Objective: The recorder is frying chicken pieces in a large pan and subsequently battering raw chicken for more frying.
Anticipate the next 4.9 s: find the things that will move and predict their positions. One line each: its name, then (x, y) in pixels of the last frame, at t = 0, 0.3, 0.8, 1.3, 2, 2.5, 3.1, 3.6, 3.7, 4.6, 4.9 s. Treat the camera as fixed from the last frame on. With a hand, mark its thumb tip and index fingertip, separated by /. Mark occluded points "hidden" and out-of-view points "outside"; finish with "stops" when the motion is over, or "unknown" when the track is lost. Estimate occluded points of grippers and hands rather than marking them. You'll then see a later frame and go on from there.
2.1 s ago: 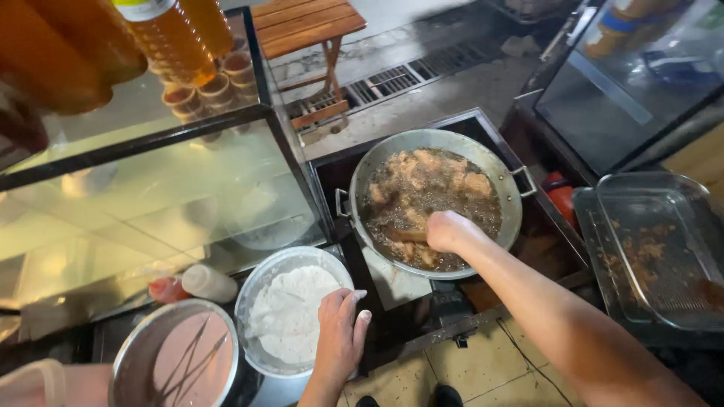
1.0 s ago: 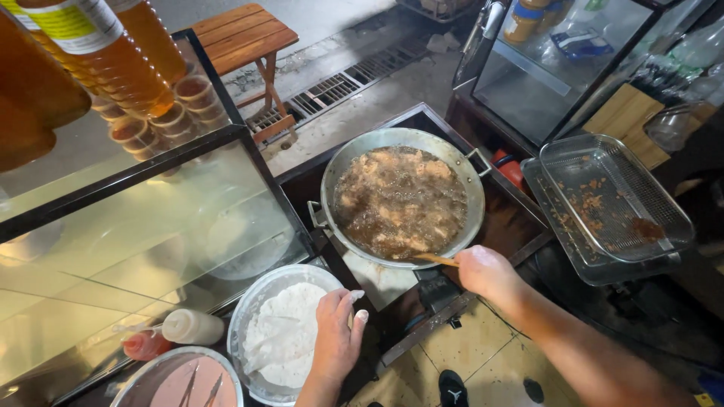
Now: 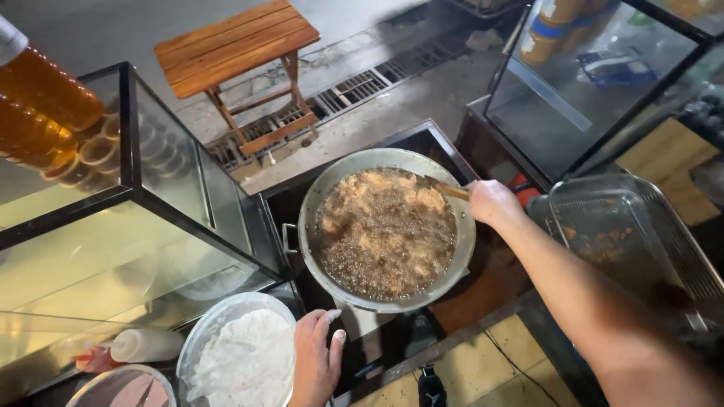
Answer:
wooden spatula: (452, 191) (457, 206) (472, 223) (462, 215) (416, 177) (405, 177) (387, 179) (354, 217) (352, 224) (360, 199) (409, 235)
left hand: (341, 332)/(336, 312) (347, 326)/(341, 307) (348, 326)/(341, 305) (337, 331)/(332, 310) (347, 329)/(339, 310) (355, 326)/(347, 308) (350, 328)/(341, 309) (345, 329)/(337, 310) (344, 331)/(335, 311) (322, 339)/(316, 318) (318, 339)/(312, 319)
right hand: (472, 193)/(469, 194) (478, 207)/(480, 213) (500, 224)/(495, 226) (485, 224)/(485, 221) (443, 185)/(445, 190) (426, 190)/(431, 191) (412, 189)/(417, 191) (403, 228)/(392, 217) (394, 228)/(391, 222) (412, 204)/(411, 204) (459, 231)/(458, 225)

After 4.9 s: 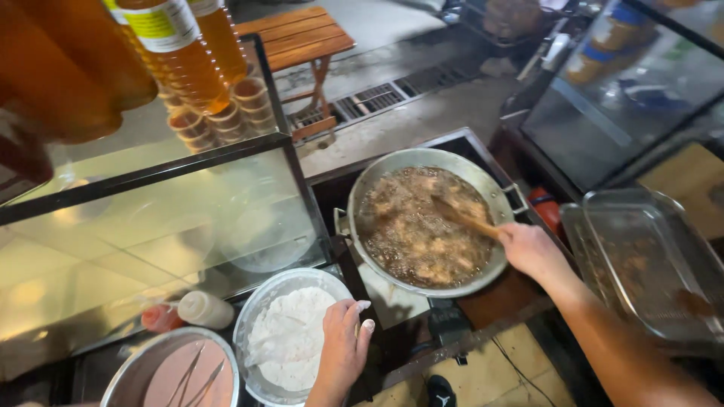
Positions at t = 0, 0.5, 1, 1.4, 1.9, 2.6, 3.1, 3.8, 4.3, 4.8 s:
wooden spatula: (475, 225) (468, 266) (514, 288) (533, 299) (535, 312) (670, 340) stops
left hand: (370, 324)/(366, 304) (380, 333)/(379, 313) (399, 344)/(395, 324) (463, 389)/(460, 367) outside/(438, 401) outside outside/(380, 406) (382, 399)/(366, 374) (377, 401)/(362, 374) outside
right hand: (500, 233)/(498, 227) (488, 271)/(486, 271) (526, 324)/(523, 307) (510, 324)/(505, 300) (507, 318)/(497, 314) (601, 332)/(586, 323) (483, 383)/(479, 372) (465, 343)/(482, 316) (473, 356)/(484, 329) (444, 373)/(440, 359)

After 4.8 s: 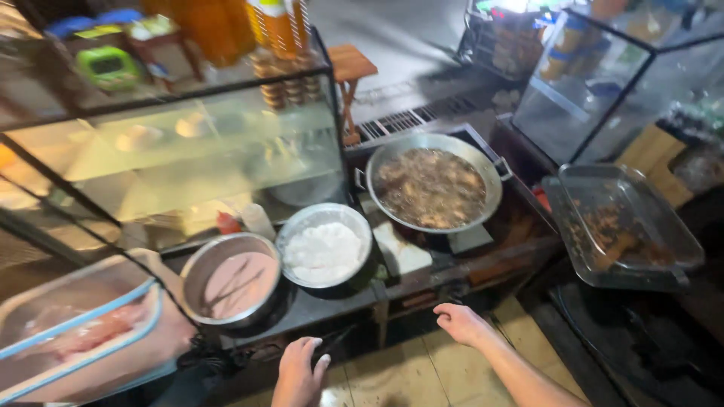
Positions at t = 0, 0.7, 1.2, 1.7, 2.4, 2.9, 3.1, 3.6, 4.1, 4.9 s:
plastic tub with blue rim and handles: (85, 328) (146, 340) (154, 341) (145, 345) (140, 328) (105, 323) stops
left hand: (327, 355)/(319, 339) (180, 329)/(173, 323) (117, 302)/(109, 284) (137, 274)/(149, 288) (99, 342)/(94, 346) (120, 326)/(118, 314) (146, 321)/(154, 312) (113, 298)/(148, 291) (101, 302)/(144, 288) (127, 310)/(158, 310)
right hand: (441, 318)/(438, 309) (314, 297)/(316, 289) (246, 285)/(246, 275) (212, 298)/(211, 286) (170, 299)/(164, 293) (123, 350)/(137, 338) (106, 350)/(113, 346) (80, 370)/(91, 366) (104, 370)/(113, 365) (137, 351)/(146, 350)

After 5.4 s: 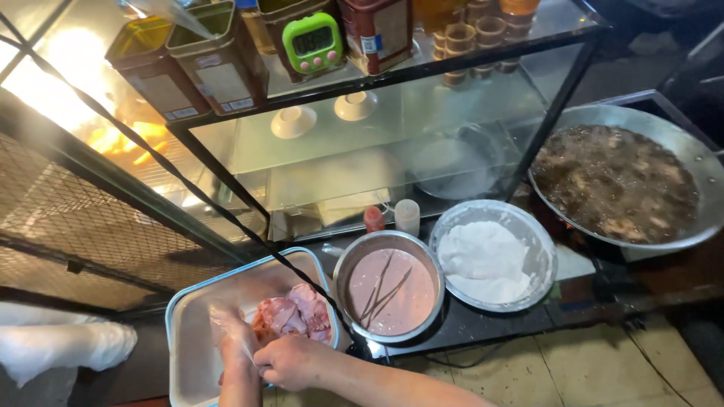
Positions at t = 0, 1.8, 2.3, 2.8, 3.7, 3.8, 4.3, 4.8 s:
metal tongs: (380, 295) (380, 295) (380, 295) (380, 295) (405, 273) (411, 275) (432, 279) (421, 278)
left hand: (213, 311)/(230, 305) (279, 292)/(289, 305) (254, 280)/(265, 280) (248, 298)/(251, 303) (273, 312)/(275, 319) (279, 318)/(276, 312) (295, 318)/(287, 308) (291, 323)/(292, 314)

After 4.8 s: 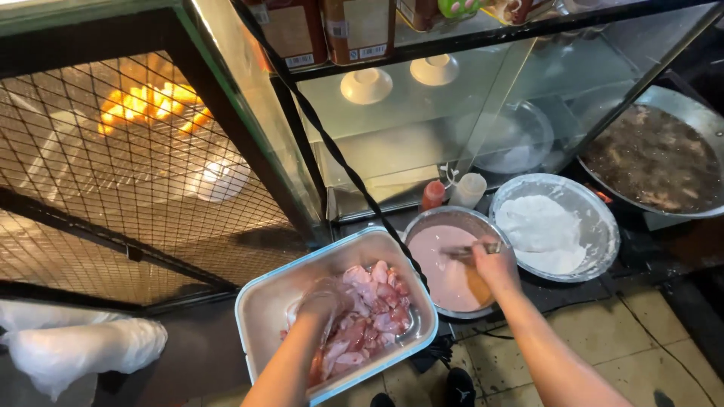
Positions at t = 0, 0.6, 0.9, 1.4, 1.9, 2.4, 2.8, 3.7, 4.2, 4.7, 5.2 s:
metal tongs: (468, 251) (459, 248) (458, 252) (487, 253) (461, 248) (488, 265) (497, 276) (476, 268) (468, 266) (493, 265) (492, 263)
raw chicken piece: hidden (330, 306) (395, 303) (443, 262) (452, 256) stops
raw chicken piece: hidden hidden hidden hidden hidden hidden hidden hidden (382, 305) (465, 275) (450, 260)
left hand: (345, 301)/(341, 292) (321, 310)/(315, 304) (381, 309)/(378, 285) (458, 270)/(456, 268) (404, 291)/(393, 299) (367, 280)/(372, 266) (349, 307)/(354, 289) (335, 311)/(326, 309) (374, 291)/(381, 285) (477, 274)/(466, 258) (458, 256)/(452, 258)
right hand: (470, 247)/(468, 251) (461, 240)/(460, 245) (460, 243)/(460, 249) (482, 251)/(482, 249) (459, 243)/(459, 248) (495, 266)/(494, 268) (504, 278)/(503, 283) (479, 263)/(479, 270) (470, 261)/(468, 267) (488, 265)/(486, 271) (494, 258)/(492, 266)

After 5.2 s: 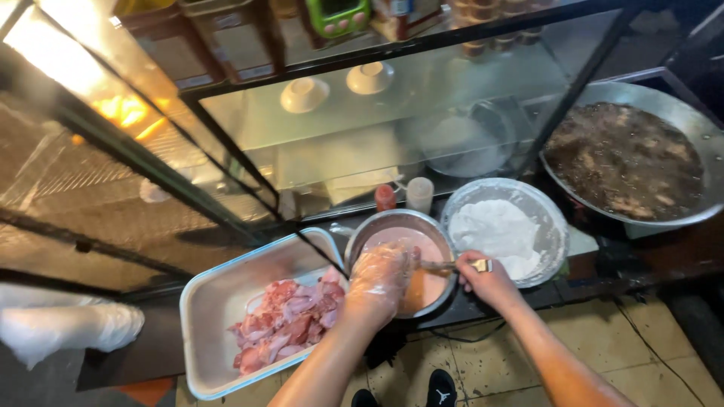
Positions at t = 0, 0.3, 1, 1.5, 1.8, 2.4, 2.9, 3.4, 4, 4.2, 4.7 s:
metal tongs: (447, 267) (432, 257) (446, 268) (440, 262) (436, 264) (444, 270) (437, 271) (446, 273) (434, 251) (425, 255) (429, 254)
raw chicken piece: hidden hidden hidden (305, 284) (325, 293) (410, 234) (402, 244) (405, 255) (406, 248) stops
left hand: (404, 259)/(401, 260) (325, 284)/(319, 278) (325, 292)/(323, 287) (289, 304)/(297, 295) (308, 321)/(339, 284) (414, 253)/(414, 218) (408, 228)/(414, 228) (400, 238)/(396, 236) (303, 271)/(308, 274) (270, 299)/(262, 300) (268, 333)/(268, 327)
right hand: (457, 262)/(456, 270) (443, 251)/(442, 260) (454, 267)/(455, 272) (453, 259)/(453, 267) (447, 260)/(447, 267) (442, 272)/(439, 271) (444, 271)/(443, 277) (454, 272)/(452, 275) (444, 246)/(441, 253) (432, 249)/(432, 260) (438, 250)/(436, 256)

